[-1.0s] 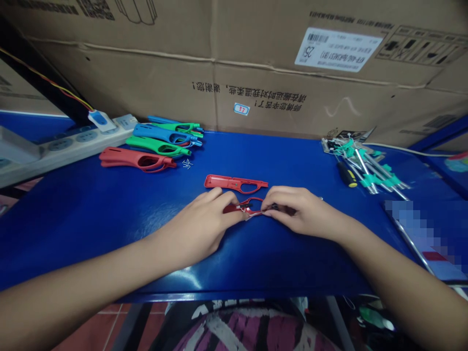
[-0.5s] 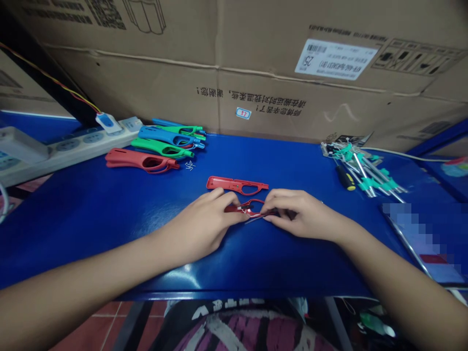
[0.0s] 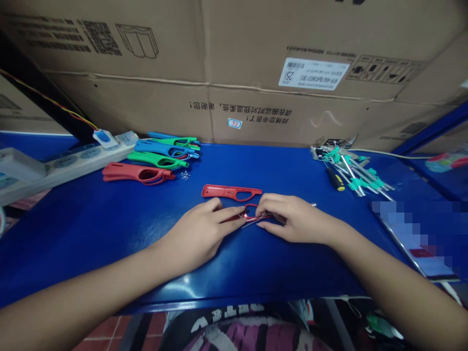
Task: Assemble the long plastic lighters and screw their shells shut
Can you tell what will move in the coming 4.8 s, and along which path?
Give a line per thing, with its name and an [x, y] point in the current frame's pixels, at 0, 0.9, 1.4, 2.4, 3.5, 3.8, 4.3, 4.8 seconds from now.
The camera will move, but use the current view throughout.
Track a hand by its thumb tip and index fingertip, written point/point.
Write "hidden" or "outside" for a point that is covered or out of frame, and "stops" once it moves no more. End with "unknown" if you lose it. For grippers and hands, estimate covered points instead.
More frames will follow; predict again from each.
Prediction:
teal plastic trigger: hidden hidden hidden hidden [279, 190] [267, 198] [250, 215] [249, 216]
left hand: [226, 227]/[251, 219] [230, 224]/[251, 218] [231, 225]/[250, 217] [231, 225]/[249, 217] [232, 224]/[249, 214] [233, 222]/[243, 209] [237, 224]/[246, 216] [237, 226]/[245, 216]
right hand: [263, 224]/[256, 221] [339, 161]/[343, 154] [344, 160]/[341, 155] [338, 158]/[339, 153] [285, 195]/[287, 193] [274, 201]/[274, 204] [261, 215]/[256, 218] [263, 215]/[259, 220]

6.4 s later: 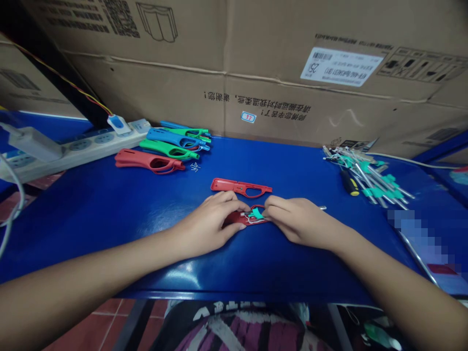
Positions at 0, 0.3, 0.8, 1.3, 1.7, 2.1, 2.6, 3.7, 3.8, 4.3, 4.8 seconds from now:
left hand: [244, 224]/[251, 214] [244, 224]/[253, 208] [244, 223]/[257, 208] [254, 216]/[252, 215] [251, 212]/[249, 216] [251, 213]/[251, 213] [250, 213]/[254, 210] [246, 217]/[255, 205] [245, 217]/[255, 204] [242, 222]/[245, 213] [239, 222]/[250, 219]
right hand: [272, 217]/[267, 221] [270, 219]/[265, 220] [268, 219]/[266, 219] [264, 221]/[264, 220] [267, 218]/[266, 217] [269, 215]/[266, 216] [269, 217]/[267, 219] [266, 213]/[268, 215] [266, 213]/[266, 215] [270, 217]/[267, 219] [270, 218]/[263, 219]

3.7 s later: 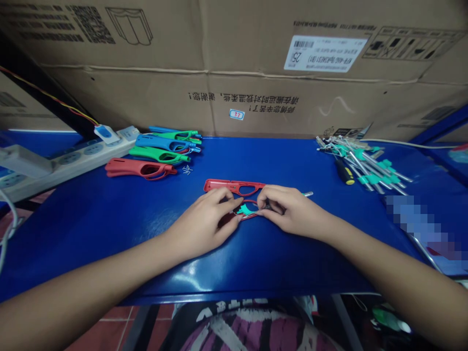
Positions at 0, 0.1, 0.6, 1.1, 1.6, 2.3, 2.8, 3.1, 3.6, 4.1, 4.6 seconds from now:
small silver igniter with wire: hidden hidden hidden hidden hidden hidden hidden hidden [248, 191] [234, 189] [234, 192]
left hand: [239, 217]/[248, 203] [239, 216]/[248, 202] [235, 221]/[238, 212] [232, 222]/[244, 218] [232, 220]/[247, 218] [236, 217]/[251, 214] [237, 219]/[250, 217] [240, 227]/[252, 225] [241, 217]/[247, 189] [231, 195]/[237, 202] [232, 192]/[227, 210]
right hand: [260, 210]/[262, 212] [260, 211]/[260, 212] [264, 214]/[261, 216] [264, 215]/[257, 217] [264, 215]/[260, 218] [287, 177]/[286, 180] [320, 148]/[320, 141] [314, 142]/[317, 143] [238, 199]/[247, 193] [255, 217]/[252, 214] [252, 213]/[251, 214]

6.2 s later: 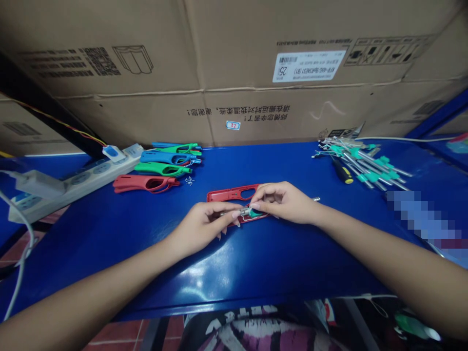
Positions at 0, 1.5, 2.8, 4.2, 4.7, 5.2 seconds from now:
small silver igniter with wire: [245, 211] [241, 206] [246, 211] [245, 209] [244, 208] [234, 216]
left hand: [241, 213]/[246, 211] [240, 210]/[244, 208] [243, 216]/[248, 212] [242, 212]/[249, 213] [241, 210]/[247, 212] [232, 216]/[234, 219]

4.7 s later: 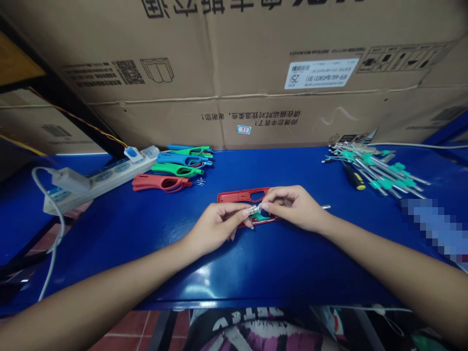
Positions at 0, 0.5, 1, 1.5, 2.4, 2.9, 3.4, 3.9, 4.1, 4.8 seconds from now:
small silver igniter with wire: [254, 210] [245, 217] [245, 217] [245, 217] [244, 218] [244, 219] [245, 219] [243, 219] stops
left hand: [252, 211]/[256, 213] [243, 216]/[244, 220] [243, 223]/[240, 223] [242, 224]/[239, 224] [241, 225]/[246, 222] [243, 224]/[246, 223] [242, 225]/[244, 225] [242, 224]/[245, 224] [241, 224]/[244, 224] [234, 226]/[241, 223]
right hand: [260, 208]/[261, 209] [261, 201]/[259, 208] [261, 203]/[259, 209] [261, 204]/[259, 209] [263, 233]/[249, 224] [260, 237]/[251, 225] [257, 235]/[257, 233] [257, 232]/[254, 227] [259, 231]/[254, 225] [264, 245]/[246, 226]

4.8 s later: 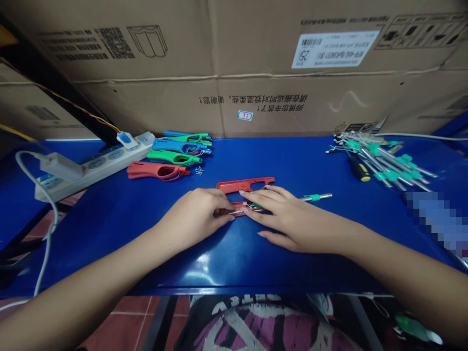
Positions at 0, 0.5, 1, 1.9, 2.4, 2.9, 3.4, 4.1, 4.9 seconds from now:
red lighter shell half with metal tube: [246, 209] [248, 207] [248, 206] [252, 206] [253, 207] [253, 207] [253, 211] [252, 209] [254, 197]
red lighter cover half: [246, 184] [246, 184] [246, 184] [246, 184] [249, 186] [250, 188] [251, 204] [250, 202] [254, 193]
teal plastic trigger: [254, 206] [258, 203] [258, 204] [260, 204] [260, 204] [260, 204] [262, 201] [259, 199] hidden
left hand: [233, 215]/[240, 213] [233, 218]/[236, 213] [241, 215]/[245, 212] [240, 204]/[238, 197] [227, 192]/[236, 189] [235, 198]/[240, 180] [236, 216]/[236, 207] [235, 213]/[235, 204] [242, 204]/[238, 198]
right hand: [263, 235]/[245, 216] [274, 208]/[258, 196] [277, 205]/[277, 209] [285, 196]/[277, 196] [275, 189]/[270, 189] [274, 187]/[266, 183] [268, 212]/[262, 199] [269, 210]/[261, 196] [269, 197]/[279, 191]

